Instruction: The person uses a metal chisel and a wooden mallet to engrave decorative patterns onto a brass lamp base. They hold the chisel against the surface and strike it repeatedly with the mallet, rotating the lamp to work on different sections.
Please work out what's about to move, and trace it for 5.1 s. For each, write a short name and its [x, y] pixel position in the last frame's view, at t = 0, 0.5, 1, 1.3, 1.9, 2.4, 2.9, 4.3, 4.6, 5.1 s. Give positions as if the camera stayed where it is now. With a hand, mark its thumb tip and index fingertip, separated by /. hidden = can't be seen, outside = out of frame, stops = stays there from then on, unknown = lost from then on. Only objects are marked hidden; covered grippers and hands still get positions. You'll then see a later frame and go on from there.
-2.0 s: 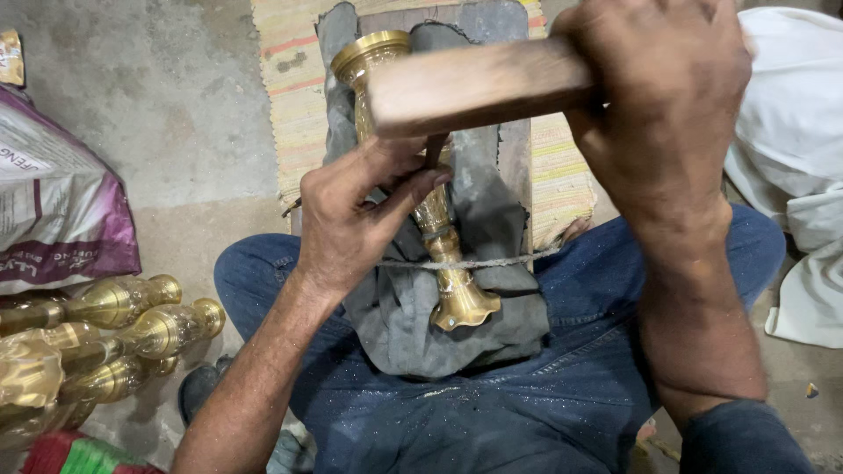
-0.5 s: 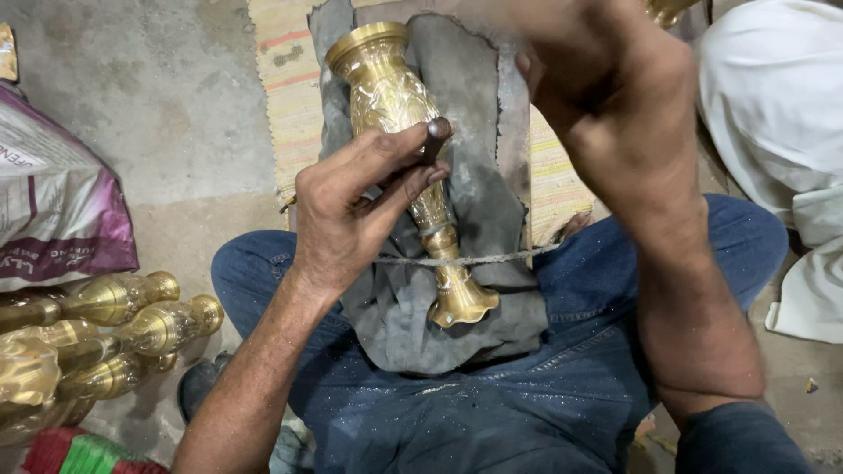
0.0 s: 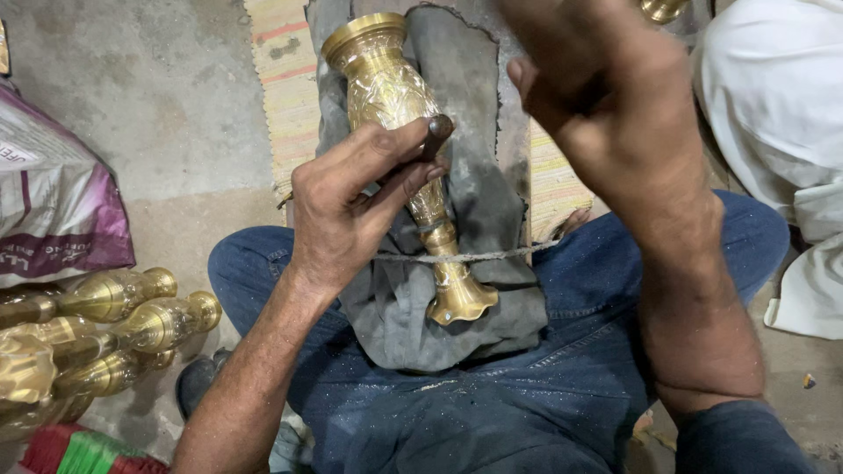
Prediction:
metal chisel: [433, 140] [427, 138] [447, 140] [420, 150] hidden hidden [305, 173] [425, 126] [421, 124] [423, 115]
wooden block mallet: [560, 33] [648, 34] [608, 25] [525, 46] [503, 119] [487, 91] [373, 42] [515, 50] [515, 59] [559, 21]
left hand: [432, 177]/[427, 133] [432, 167]/[429, 123] [442, 176]/[436, 130] [423, 182]/[423, 142] [422, 195]/[427, 161] [423, 176]/[411, 147] [335, 183]/[318, 156] [432, 158]/[424, 118] [433, 150]/[417, 115] [434, 152]/[416, 114]
right hand: [516, 72]/[559, 30] [550, 51]/[585, 61] [562, 62]/[572, 47] [580, 58]/[582, 29] [548, 65]/[566, 47] [540, 80]/[562, 48] [368, 143]/[376, 6] [592, 39]/[616, 35] [583, 55]/[606, 36] [574, 65]/[575, 10]

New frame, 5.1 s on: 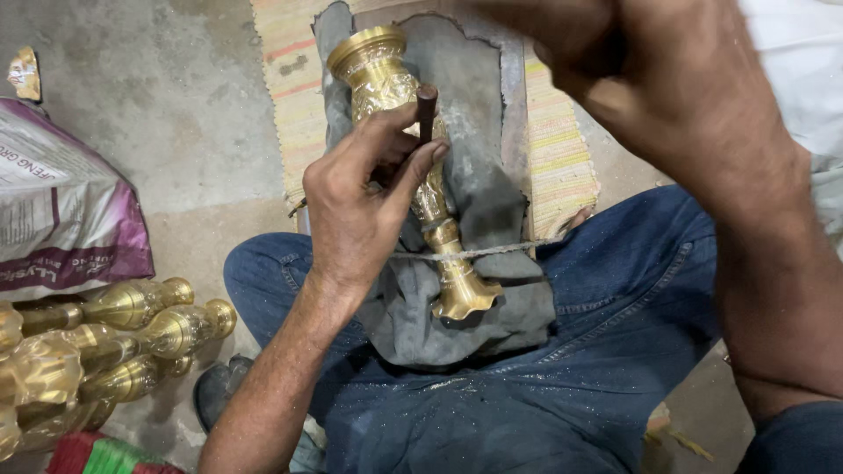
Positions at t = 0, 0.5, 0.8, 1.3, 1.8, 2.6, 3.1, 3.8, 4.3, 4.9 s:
metal chisel: [425, 118] [429, 120] [432, 125] [435, 128] [437, 140] [438, 142] [438, 159] [440, 176] [443, 167] [313, 216]
wooden block mallet: [553, 24] [499, 54] [510, 55] [579, 39] [513, 83] [590, 49] [506, 102] [515, 115] [530, 71] [374, 76]
left hand: [437, 154]/[419, 118] [439, 157]/[431, 118] [438, 162]/[428, 117] [441, 165]/[425, 122] [444, 171]/[433, 136] [444, 182]/[429, 138] [441, 187]/[427, 166] [442, 199]/[436, 168] [441, 200]/[436, 161] [333, 214]/[317, 194]
right hand: [570, 65]/[568, 12] [562, 77]/[583, 37] [567, 70]/[593, 40] [574, 69]/[591, 47] [566, 80]/[572, 49] [579, 86]/[594, 58] [573, 95]/[577, 77] [584, 106]/[591, 74] [578, 112]/[591, 81] [411, 160]/[403, 21]

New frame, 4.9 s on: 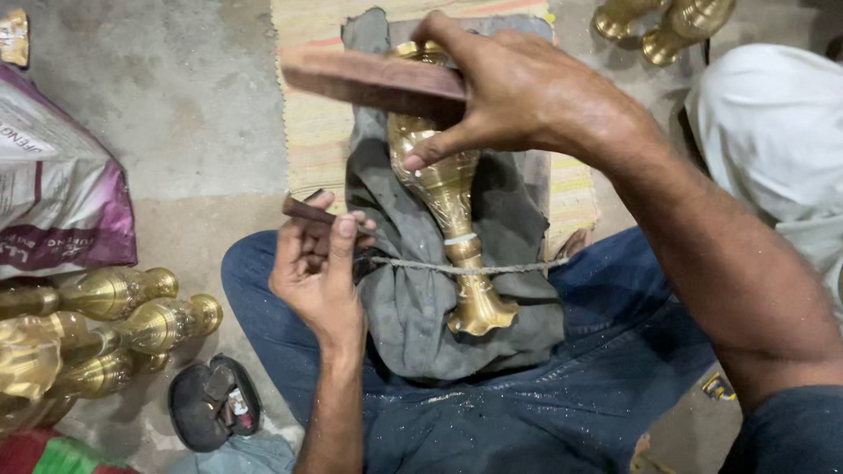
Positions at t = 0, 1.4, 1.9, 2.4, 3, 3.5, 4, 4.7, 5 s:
metal chisel: [323, 217] [408, 163] [403, 161] [396, 158] [403, 166] [403, 167] [406, 174] [416, 176] [420, 177]
wooden block mallet: [398, 84] [479, 102] [477, 101] [437, 49] [435, 57] [432, 65] [451, 95] [476, 135] [452, 84]
left hand: [344, 217]/[327, 195] [429, 176]/[404, 154] [429, 172]/[399, 152] [423, 176]/[393, 149] [428, 181]/[397, 154] [426, 183]/[394, 152] [424, 186]/[394, 167] [434, 189]/[405, 171] [443, 193]/[420, 175]
right hand: [427, 170]/[430, 34] [586, 65]/[579, 19] [557, 54]/[553, 18] [567, 89]/[563, 56] unknown

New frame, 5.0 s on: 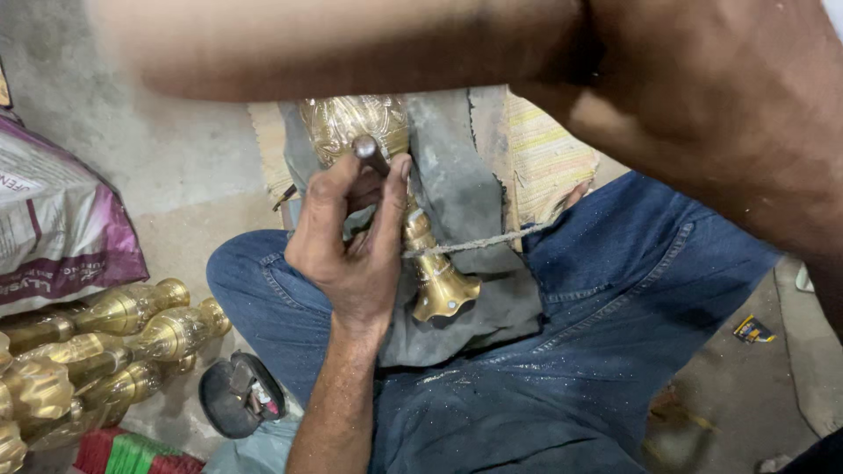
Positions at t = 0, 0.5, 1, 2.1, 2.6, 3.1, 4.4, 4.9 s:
metal chisel: [373, 157] [380, 153] [374, 148] [299, 164] [311, 179] [415, 101] [409, 89] [408, 84]
wooden block mallet: [382, 46] [430, 52] [518, 26] [518, 11] [375, 33] [454, 9] outside outside
left hand: [403, 170]/[370, 155] [399, 173]/[369, 158] [397, 164]/[364, 140] [336, 164]/[300, 153] [338, 179]/[303, 159] [425, 134]/[405, 83] [422, 125]/[395, 79] [423, 127]/[396, 86]
right hand: [538, 85]/[556, 46] [564, 78]/[584, 39] [548, 59]/[558, 38] [520, 71]/outside [394, 131]/outside [465, 85]/[484, 14] [579, 40]/[590, 5] [564, 52]/outside

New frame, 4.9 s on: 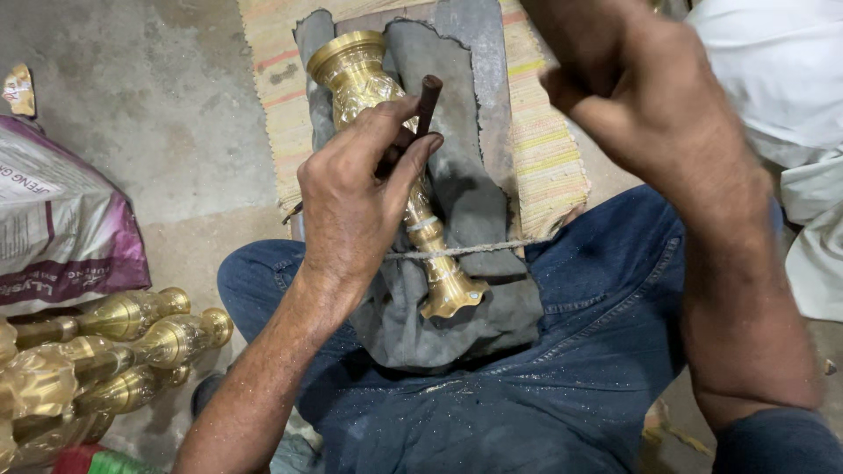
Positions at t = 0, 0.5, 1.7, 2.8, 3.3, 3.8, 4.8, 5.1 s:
metal chisel: [425, 108] [434, 122] [435, 114] [438, 132] [439, 140] [443, 147] [441, 171] [446, 164]
wooden block mallet: [580, 33] [557, 36] [525, 49] [526, 70] [591, 61] [645, 54] [532, 121] [540, 110]
left hand: [436, 146]/[415, 109] [439, 157]/[424, 114] [440, 151]/[421, 115] [444, 169]/[428, 133] [442, 180]/[428, 135] [444, 186]/[430, 142] [445, 195]/[433, 146] [445, 201]/[436, 160]
right hand: [562, 88]/[586, 44] [553, 87]/[580, 43] [568, 92]/[580, 58] [568, 99]/[589, 71] [563, 110]/[593, 73] [576, 108]/[596, 73] [580, 135]/[597, 93] [591, 132]/[591, 95]

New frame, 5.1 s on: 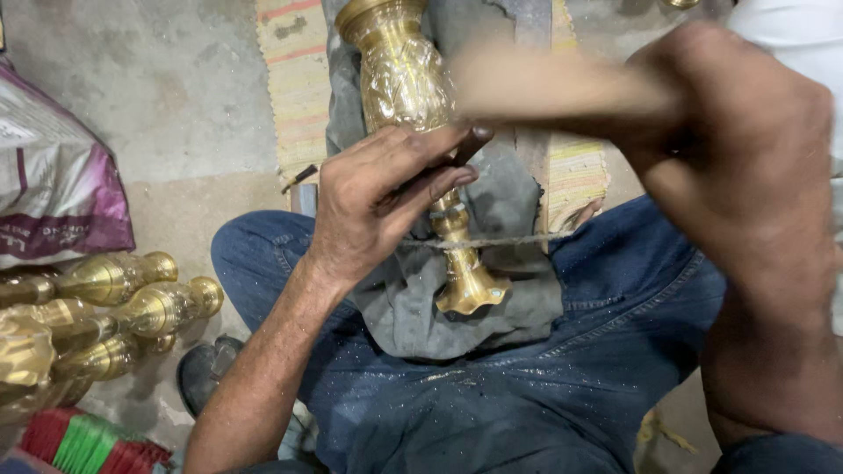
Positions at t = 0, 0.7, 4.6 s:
metal chisel: [470, 145] [289, 193] [395, 148]
wooden block mallet: [580, 95] [415, 40] [445, 77]
left hand: [464, 184]/[460, 140] [318, 194]/[291, 171] [417, 158]/[385, 139]
right hand: [630, 123]/[641, 82] [426, 126]/outside [547, 3]/outside

